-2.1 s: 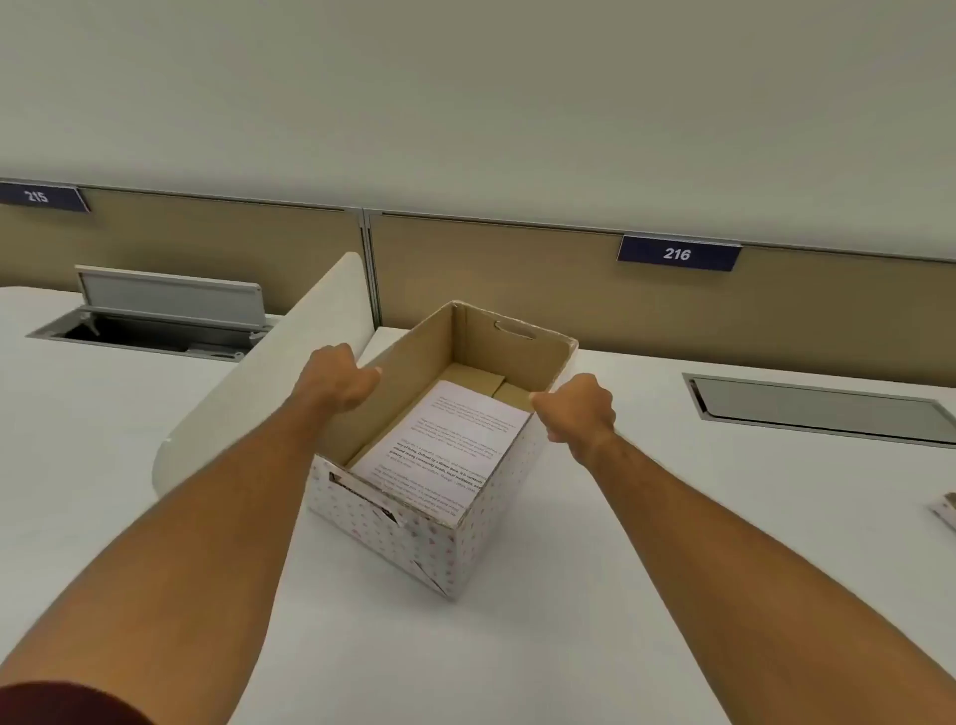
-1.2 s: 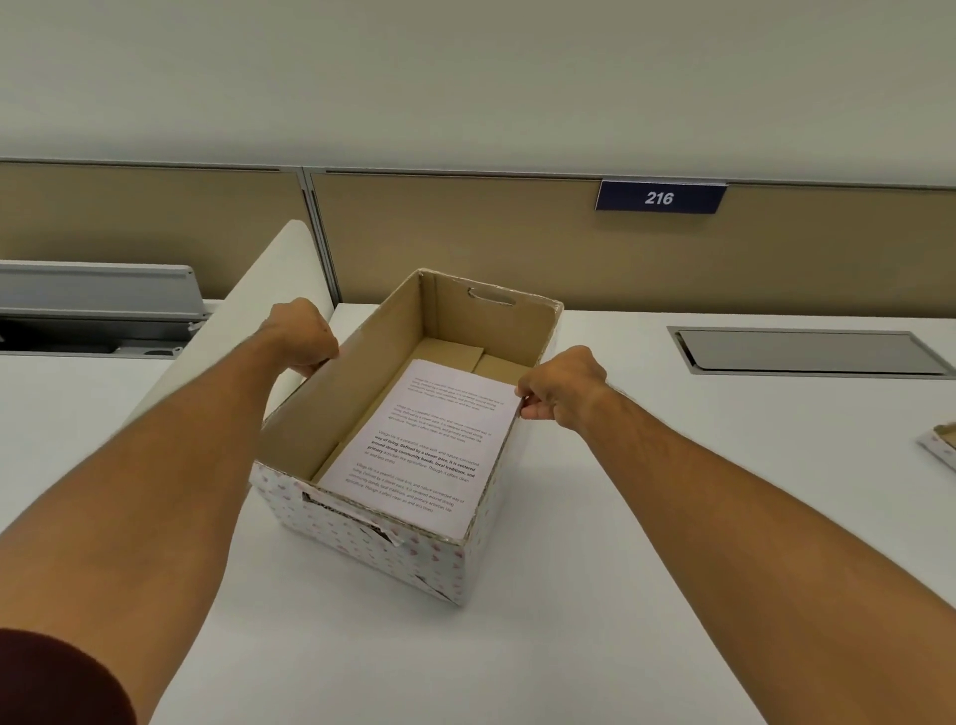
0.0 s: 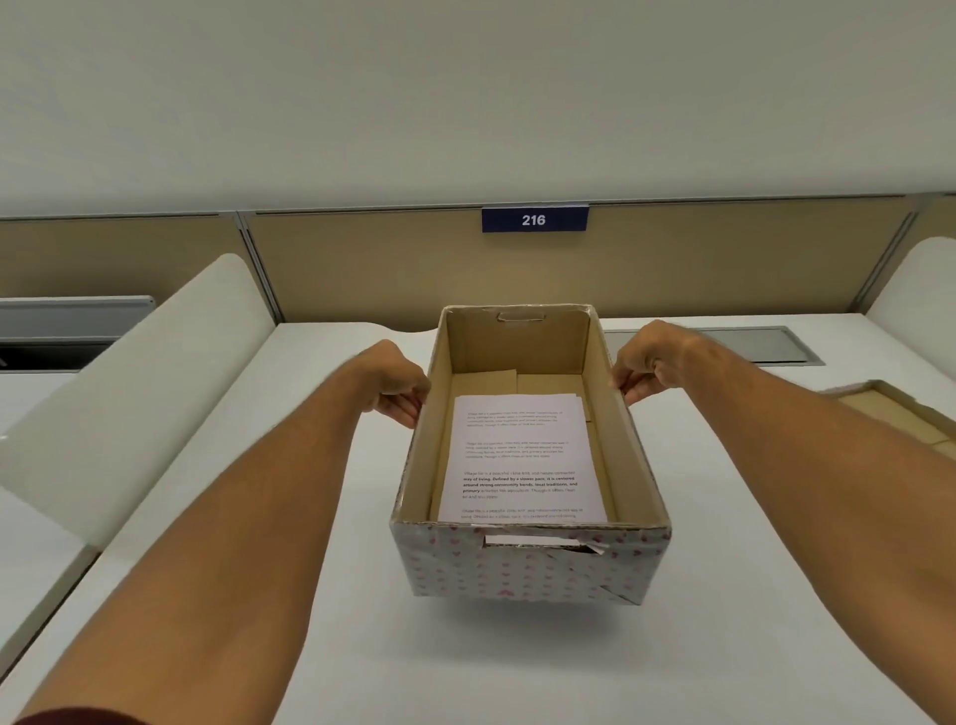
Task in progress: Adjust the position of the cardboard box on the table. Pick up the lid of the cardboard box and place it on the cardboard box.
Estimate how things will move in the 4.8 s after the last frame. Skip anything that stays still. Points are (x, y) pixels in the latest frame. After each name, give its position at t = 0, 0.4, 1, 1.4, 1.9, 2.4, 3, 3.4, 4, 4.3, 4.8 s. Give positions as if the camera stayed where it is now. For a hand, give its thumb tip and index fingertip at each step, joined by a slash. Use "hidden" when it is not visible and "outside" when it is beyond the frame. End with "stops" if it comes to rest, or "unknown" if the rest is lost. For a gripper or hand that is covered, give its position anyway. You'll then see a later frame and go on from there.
open cardboard box with heart-patterned wrapping: (526, 456) (599, 473) (599, 478) stops
box lid with pink heart pattern: (896, 419) (896, 419) (896, 419) (896, 419) (896, 419) (896, 419) outside outside outside (930, 310) (908, 337)
left hand: (425, 396)/(423, 403) (483, 418)/(483, 425) (485, 426)/(483, 433) (527, 397)/(493, 394) (740, 416)/(693, 330) (850, 453)/(796, 375) (827, 475)/(766, 409) (842, 462)/(777, 398) (838, 401)/(756, 386) (795, 351)/(752, 364) (719, 333)/(743, 353)
right hand: (624, 383)/(623, 386) (679, 397)/(680, 399) (682, 411)/(684, 413) (679, 378)/(701, 397) (773, 412)/(826, 342) (874, 459)/(907, 399) (890, 509)/(913, 507) (915, 447)/(928, 436) outside outside outside

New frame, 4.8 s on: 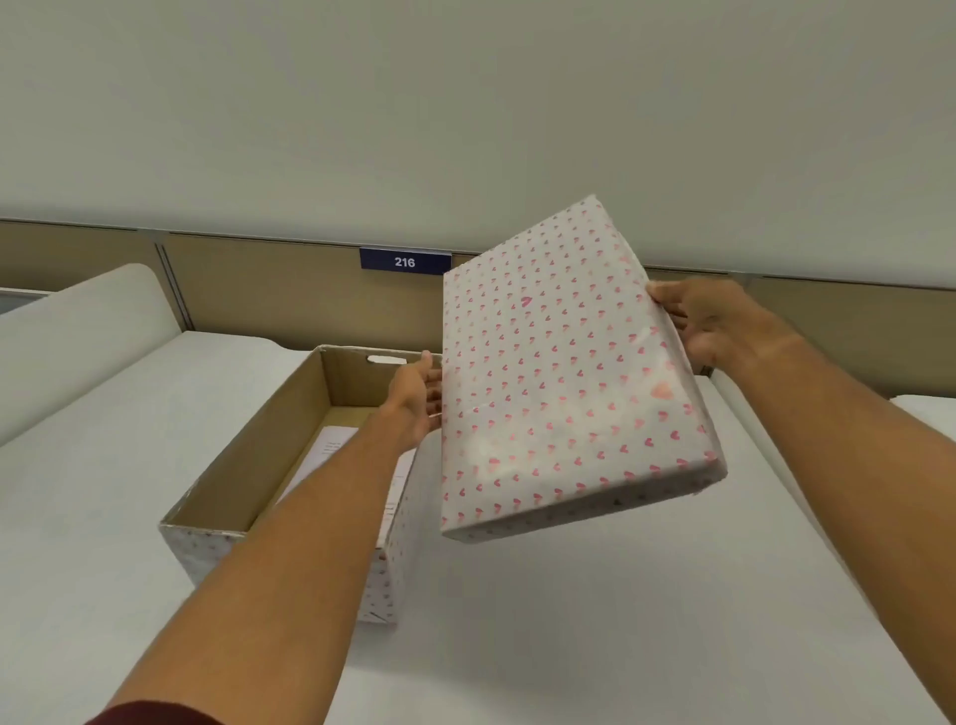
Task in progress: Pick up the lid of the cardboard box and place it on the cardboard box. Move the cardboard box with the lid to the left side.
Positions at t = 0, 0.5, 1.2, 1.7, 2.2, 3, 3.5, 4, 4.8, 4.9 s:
open cardboard box with heart-patterned wrapping: (291, 478) (291, 478) (291, 478) (291, 478) (291, 478) (291, 478) (291, 478) (291, 478) (287, 590) (285, 590)
box lid with pink heart pattern: (565, 374) (466, 390) (235, 390) (210, 399) (223, 405) (242, 418) (246, 421) (244, 423) stops
left hand: (428, 358)/(457, 377) (359, 354)/(360, 359) (248, 365)/(240, 374) (263, 390)/(254, 399) (262, 395)/(251, 403) (265, 413)/(253, 418) (266, 412)/(254, 415) (260, 420)/(253, 421) (257, 415)/(248, 418) (256, 413)/(248, 418)
right hand: (640, 297)/(634, 302) (556, 331)/(562, 341) (411, 372)/(430, 381) (417, 398)/(432, 407) (414, 399)/(431, 407) (416, 421)/(425, 429) stops

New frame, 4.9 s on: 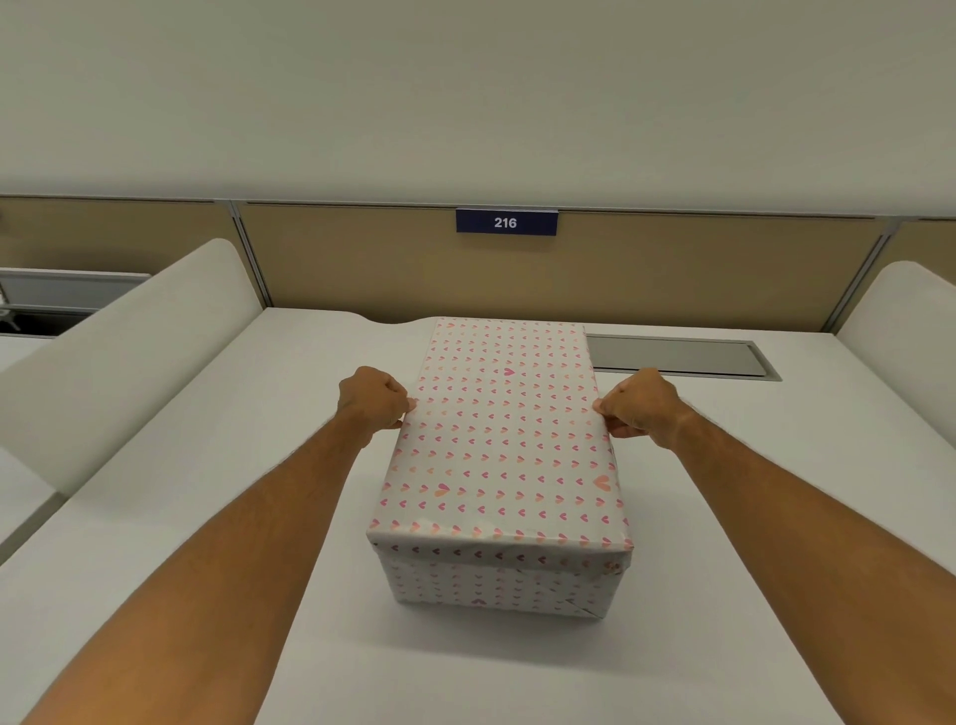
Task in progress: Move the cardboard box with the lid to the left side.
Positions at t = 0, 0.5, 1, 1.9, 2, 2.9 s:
open cardboard box with heart-patterned wrapping: (500, 589) (501, 590) (420, 533) (182, 419) (172, 409) (166, 392)
box lid with pink heart pattern: (502, 433) (500, 433) (422, 390) (251, 341) (244, 335) (234, 326)
left hand: (416, 400)/(405, 405) (412, 398)/(406, 404) (323, 367)/(324, 370) (172, 312)/(179, 321) (168, 306)/(177, 316) (162, 299)/(176, 311)
right hand: (586, 404)/(601, 407) (580, 400)/(591, 404) (504, 353)/(513, 356) (321, 313)/(325, 313) (314, 311)/(320, 312) (300, 292)/(308, 306)

